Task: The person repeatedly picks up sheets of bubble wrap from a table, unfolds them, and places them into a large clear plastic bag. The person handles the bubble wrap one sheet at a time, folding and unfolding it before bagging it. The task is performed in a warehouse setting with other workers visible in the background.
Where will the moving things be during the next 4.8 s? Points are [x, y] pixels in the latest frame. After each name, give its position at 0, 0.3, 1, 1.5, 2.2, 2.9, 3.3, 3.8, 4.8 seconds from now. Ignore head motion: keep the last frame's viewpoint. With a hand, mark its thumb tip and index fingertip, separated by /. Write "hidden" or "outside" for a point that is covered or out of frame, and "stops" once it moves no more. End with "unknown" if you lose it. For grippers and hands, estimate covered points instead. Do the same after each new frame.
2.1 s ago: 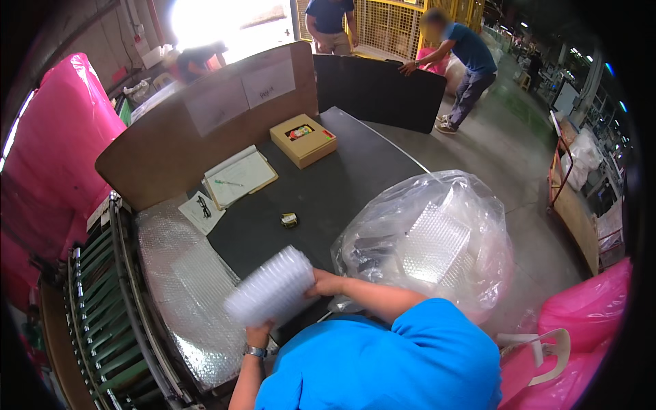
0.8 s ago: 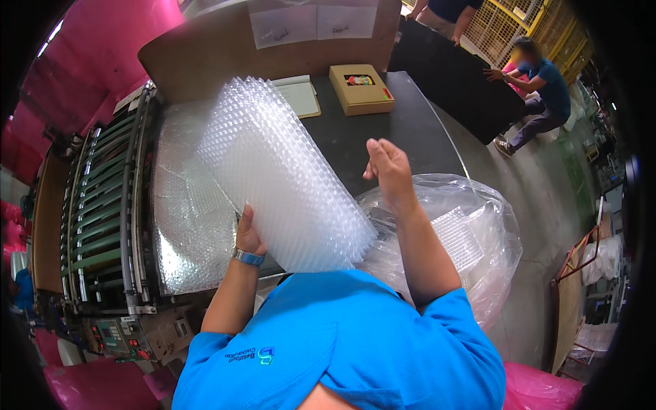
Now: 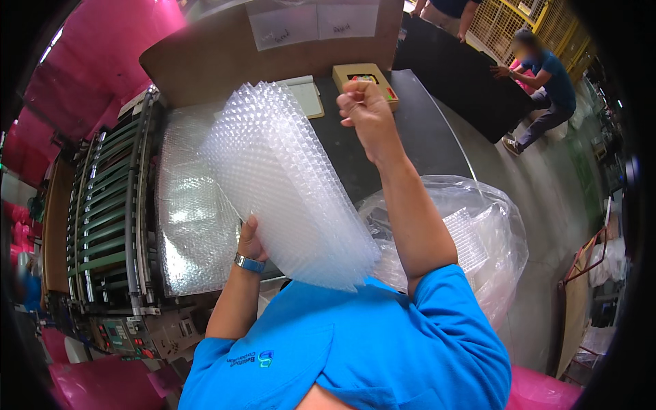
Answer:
stack of bubble wrap sheets: [287, 187] [285, 175] [279, 182] [331, 160] [299, 189] [254, 225] [217, 253] [303, 287] [476, 294]
large clear plastic bag: [459, 244] [459, 244] [459, 244] [459, 244] [459, 244] [459, 244] [459, 244] [459, 244] [459, 280]
left hand: [250, 219]/[275, 203] [247, 201]/[270, 191] [239, 197]/[265, 189] [249, 185]/[277, 170] [257, 132]/[276, 140] [212, 95]/[219, 116] [223, 139]/[232, 151] [301, 217]/[306, 229] [396, 287]/[415, 268]
right hand: [349, 85]/[342, 95] [378, 103]/[371, 114] [362, 139]/[346, 135] [401, 169]/[374, 162] [396, 189]/[368, 180] [377, 211]/[348, 199] [358, 235]/[335, 223] [398, 247]/[374, 232] [458, 300]/[465, 297]

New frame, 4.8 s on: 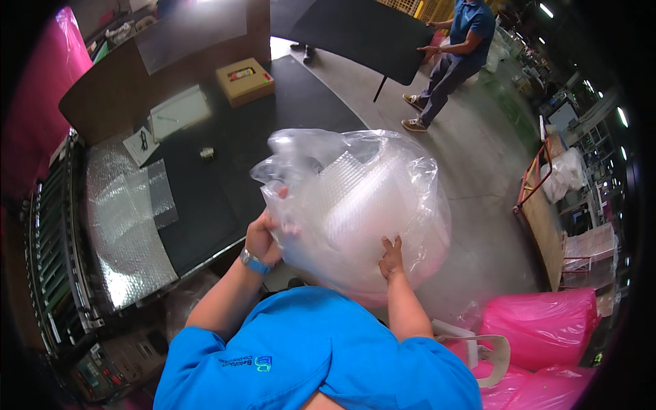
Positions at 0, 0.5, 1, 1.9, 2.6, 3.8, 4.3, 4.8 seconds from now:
stack of bubble wrap sheets: [361, 205] [373, 199] [373, 199] [373, 199] [373, 199] hidden hidden hidden
large clear plastic bag: [357, 210] [344, 206] [351, 213] [380, 216] [362, 199] [356, 182] stops
left hand: [275, 226]/[289, 204] [243, 235]/[240, 203] [235, 240]/[237, 197] [224, 315]/[218, 271] [205, 272]/[199, 257] [142, 254]/[143, 255] [130, 250]/[117, 245] [153, 245]/[148, 237]
right hand: [382, 240]/[393, 237] [386, 247]/[384, 249] [477, 230]/[476, 233] [323, 205]/[303, 180] [283, 166]/[279, 139] [189, 181]/[200, 182] [163, 199]/[164, 197] [158, 197]/[166, 192]

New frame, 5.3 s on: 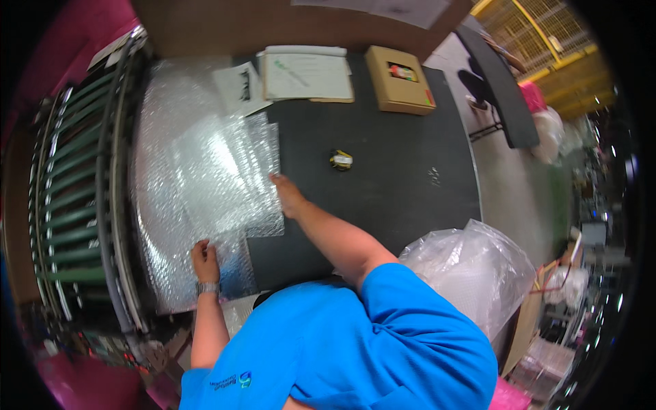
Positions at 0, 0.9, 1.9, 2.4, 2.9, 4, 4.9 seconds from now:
stack of bubble wrap sheets: [226, 179] [208, 169] [297, 220] [283, 213] [298, 217] [403, 248] [414, 196]
left hand: [212, 247]/[207, 240] [198, 202]/[185, 188] [295, 259]/[293, 236] [261, 250]/[262, 229] [289, 233]/[266, 198] [396, 229]/[390, 198] [276, 263]/[276, 273]
right hand: [271, 174]/[269, 176] [235, 189]/[233, 177] [319, 245]/[331, 202] [328, 246]/[329, 200] [358, 242]/[366, 219] [427, 242]/[392, 210] [444, 221]/[429, 193]

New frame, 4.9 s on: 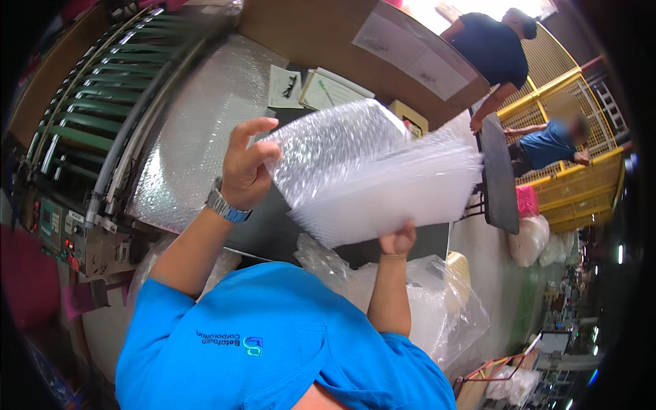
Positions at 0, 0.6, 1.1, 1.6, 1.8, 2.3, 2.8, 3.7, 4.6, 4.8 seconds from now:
stack of bubble wrap sheets: [390, 193] [379, 212] [300, 214] [333, 190] [324, 187] [294, 194] [311, 189] [325, 203] [278, 220] [264, 228]
bubble wrap sheet: [328, 143] [261, 188] [219, 187] [123, 244] [166, 309] [171, 302] [174, 301] hidden hidden hidden
bubble wrap sheet: hidden hidden hidden hidden hidden hidden hidden hidden [260, 213] [241, 229]
left hand: [279, 158]/[281, 154] [239, 221]/[244, 223] [223, 253]/[213, 227] [133, 298]/[129, 290] [178, 331]/[181, 327] [185, 316]/[184, 326] [250, 317]/[246, 317] [254, 224]/[250, 205] [223, 218]/[210, 213] [203, 236]/[194, 229]
right hand: [410, 223]/[403, 201] [397, 209]/[371, 183] [346, 208]/[314, 192] [376, 199]/[353, 180] [369, 194]/[346, 177] [342, 191]/[319, 180] [352, 184]/[329, 175] [340, 181]/[290, 191] [314, 208]/[303, 193] [302, 209]/[285, 205]

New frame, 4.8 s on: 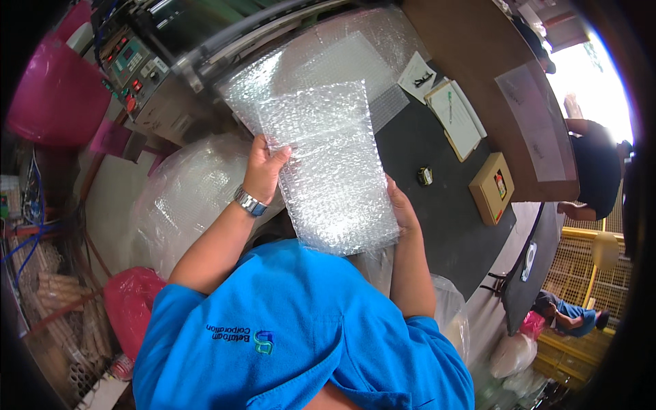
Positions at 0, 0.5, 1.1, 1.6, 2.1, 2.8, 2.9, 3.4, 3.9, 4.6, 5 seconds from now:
stack of bubble wrap sheets: [343, 179] [362, 174] [354, 164] [323, 176] [316, 182] [321, 180] [333, 183] [362, 177] [339, 167] [355, 172] [367, 171]
bubble wrap sheet: [326, 164] [175, 214] [193, 195] hidden hidden hidden hidden hidden hidden hidden hidden
bubble wrap sheet: hidden hidden hidden hidden hidden [300, 178] [294, 174] [191, 200] [187, 204] hidden hidden
bubble wrap sheet: hidden hidden hidden hidden hidden hidden hidden hidden hidden [288, 149] [271, 161]
left hand: [287, 146]/[281, 135] [166, 238]/[167, 237] [249, 248]/[243, 232] [286, 145]/[276, 125] [267, 134]/[252, 121] [254, 147]/[256, 144] [239, 151]/[245, 148] [167, 222]/[172, 222] [255, 181]/[253, 172] [255, 162]/[252, 151] [240, 172]/[229, 150]
right hand: [392, 183]/[373, 172] [398, 193]/[396, 175] [386, 199]/[389, 176] [358, 201]/[365, 173] [376, 196]/[348, 181] [366, 191]/[345, 179] [368, 190]/[355, 174] [388, 191]/[380, 178] [366, 193]/[361, 175] [378, 186]/[373, 174] [386, 185]/[379, 174]

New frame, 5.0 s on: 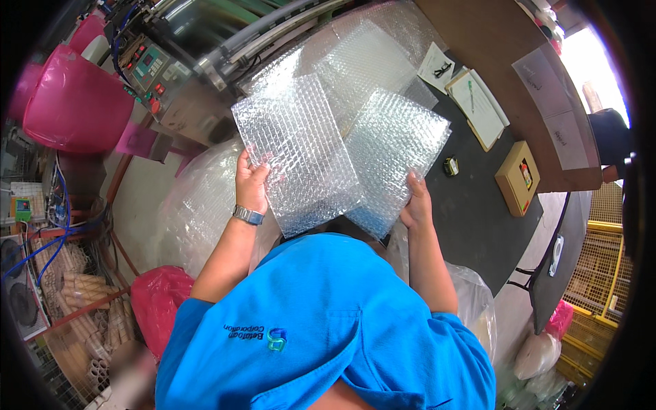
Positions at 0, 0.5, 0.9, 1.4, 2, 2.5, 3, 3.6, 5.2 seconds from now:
stack of bubble wrap sheets: [392, 159] [397, 161] [388, 161] [384, 150] [549, 279] [450, 332] [467, 293] stops
bubble wrap sheet: [297, 154] [231, 183] [228, 191] hidden hidden hidden hidden hidden hidden
stack of bubble wrap sheets: [367, 70] [367, 70] [367, 70] [367, 70] [367, 70] [367, 70] [367, 70] [407, 62] [444, 142]
left hand: [266, 165]/[255, 144] [212, 202]/[197, 202] [225, 209]/[224, 210] [323, 145]/[326, 147] [362, 114]/[364, 108] [358, 124]/[360, 120] [349, 110]/[351, 107] [372, 89]/[367, 70] [408, 169]/[407, 155]
right hand: [411, 174]/[405, 164] [420, 178]/[418, 166] [406, 176]/[404, 164] [395, 181]/[403, 170] [487, 312]/[500, 322] [414, 368]/[435, 358] [453, 215]/[455, 213] [393, 90]/[392, 91] [420, 162]/[431, 164]

